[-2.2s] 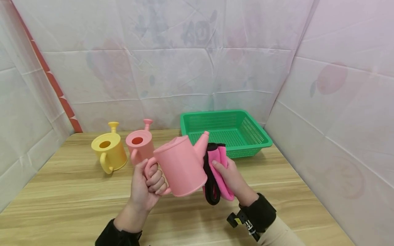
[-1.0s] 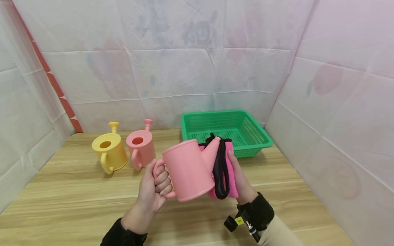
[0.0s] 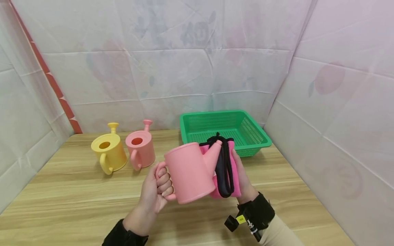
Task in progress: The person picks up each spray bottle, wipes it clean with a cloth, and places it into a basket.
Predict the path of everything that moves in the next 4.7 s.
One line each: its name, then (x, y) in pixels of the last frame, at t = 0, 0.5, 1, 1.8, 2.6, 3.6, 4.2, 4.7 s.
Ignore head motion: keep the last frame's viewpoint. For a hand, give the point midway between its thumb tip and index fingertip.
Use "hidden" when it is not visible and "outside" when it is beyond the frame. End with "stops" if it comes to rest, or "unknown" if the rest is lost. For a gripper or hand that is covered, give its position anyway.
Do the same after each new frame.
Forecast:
pink plastic watering can: (190, 173) (185, 169) (191, 178) (185, 169) (191, 177) (189, 175) (185, 172) (182, 169)
pink cloth with black trim: (225, 168) (221, 168) (228, 160) (220, 170) (227, 163) (227, 161) (219, 170) (214, 172)
right hand: (230, 151) (226, 154) (235, 145) (222, 158) (233, 148) (235, 147) (222, 158) (214, 161)

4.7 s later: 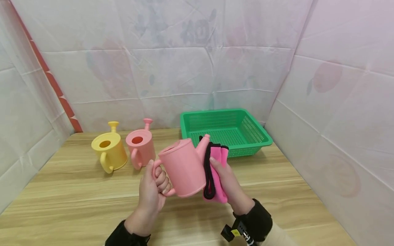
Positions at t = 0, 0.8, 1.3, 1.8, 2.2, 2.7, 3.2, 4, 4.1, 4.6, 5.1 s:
pink plastic watering can: (182, 168) (177, 163) (189, 168) (180, 178) (181, 176) (182, 178) (182, 177) (182, 176) (184, 174) (181, 177) (193, 153)
pink cloth with black trim: (215, 172) (193, 171) (189, 171) (188, 164) (193, 155) (193, 158) (180, 171) (196, 155) (199, 151) (193, 157) (179, 174)
left hand: (158, 169) (168, 176) (187, 190) (193, 189) (186, 196) (186, 193) (187, 185) (184, 194) (184, 194) (183, 191) (187, 187)
right hand: (215, 160) (199, 173) (191, 170) (190, 162) (197, 151) (194, 156) (177, 174) (199, 151) (202, 148) (195, 156) (180, 171)

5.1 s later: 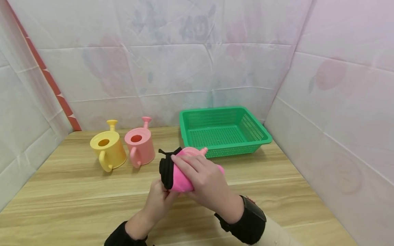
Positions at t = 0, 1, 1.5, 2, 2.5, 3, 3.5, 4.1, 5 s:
pink plastic watering can: (192, 152) (180, 178) (180, 184) (183, 174) (181, 185) (178, 183) (179, 177) stops
pink cloth with black trim: (178, 173) (190, 160) (181, 167) (196, 151) (180, 168) (178, 165) (189, 155) stops
left hand: (186, 187) (183, 193) (183, 189) (180, 195) (180, 189) (184, 190) (181, 198) (179, 195) (180, 198)
right hand: (179, 170) (193, 157) (180, 165) (199, 146) (180, 168) (178, 164) (193, 150) (193, 155) (190, 154)

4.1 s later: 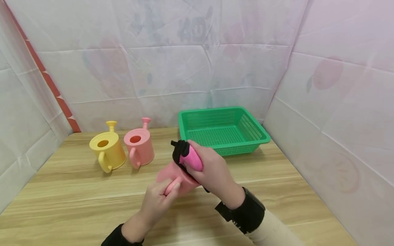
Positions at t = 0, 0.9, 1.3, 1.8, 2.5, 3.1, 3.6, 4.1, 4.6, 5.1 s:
pink plastic watering can: (177, 176) (175, 177) (178, 176) (161, 168) (171, 179) (162, 171) (158, 170) (171, 181) (157, 171) (171, 184)
pink cloth with black trim: (188, 157) (187, 156) (197, 153) (180, 174) (199, 169) (182, 173) (177, 172) (199, 170) (172, 176) (179, 166)
left hand: (178, 194) (179, 197) (181, 202) (183, 198) (178, 206) (180, 201) (182, 202) (179, 207) (186, 205) (183, 210)
right hand: (191, 154) (188, 153) (198, 149) (182, 177) (195, 163) (185, 174) (180, 174) (195, 164) (175, 176) (178, 169)

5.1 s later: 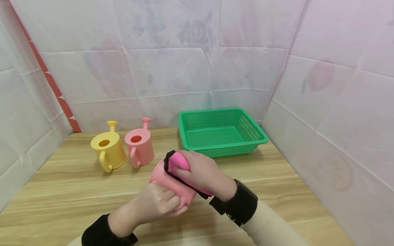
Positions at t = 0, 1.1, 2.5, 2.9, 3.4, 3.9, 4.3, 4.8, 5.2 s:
pink plastic watering can: (172, 182) (175, 181) (177, 185) (172, 184) (157, 171) (157, 170) (180, 196) (186, 197) (183, 197)
pink cloth with black trim: (179, 165) (199, 166) (197, 170) (181, 169) (174, 176) (178, 177) (170, 173) (163, 170) (164, 171)
left hand: (184, 207) (180, 207) (185, 212) (185, 208) (182, 201) (180, 199) (186, 205) (191, 215) (184, 203)
right hand: (179, 168) (194, 159) (191, 164) (180, 172) (177, 175) (179, 179) (169, 175) (163, 174) (164, 173)

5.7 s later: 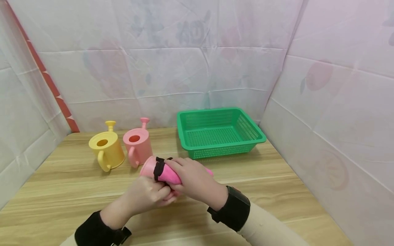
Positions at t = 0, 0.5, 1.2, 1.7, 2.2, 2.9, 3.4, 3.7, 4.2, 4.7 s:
pink plastic watering can: (150, 169) (150, 169) (168, 186) (172, 186) (176, 197) (174, 189) (169, 182) (157, 173) (157, 175) (178, 191)
pink cloth with black trim: (169, 173) (171, 174) (174, 170) (186, 170) (167, 175) (186, 168) (185, 172) (177, 173) (172, 171) (189, 169)
left hand: (176, 196) (174, 197) (180, 210) (180, 213) (180, 207) (178, 218) (175, 207) (172, 198) (177, 204) (186, 221)
right hand: (169, 176) (170, 176) (171, 170) (181, 167) (165, 177) (181, 165) (183, 169) (174, 174) (170, 174) (182, 166)

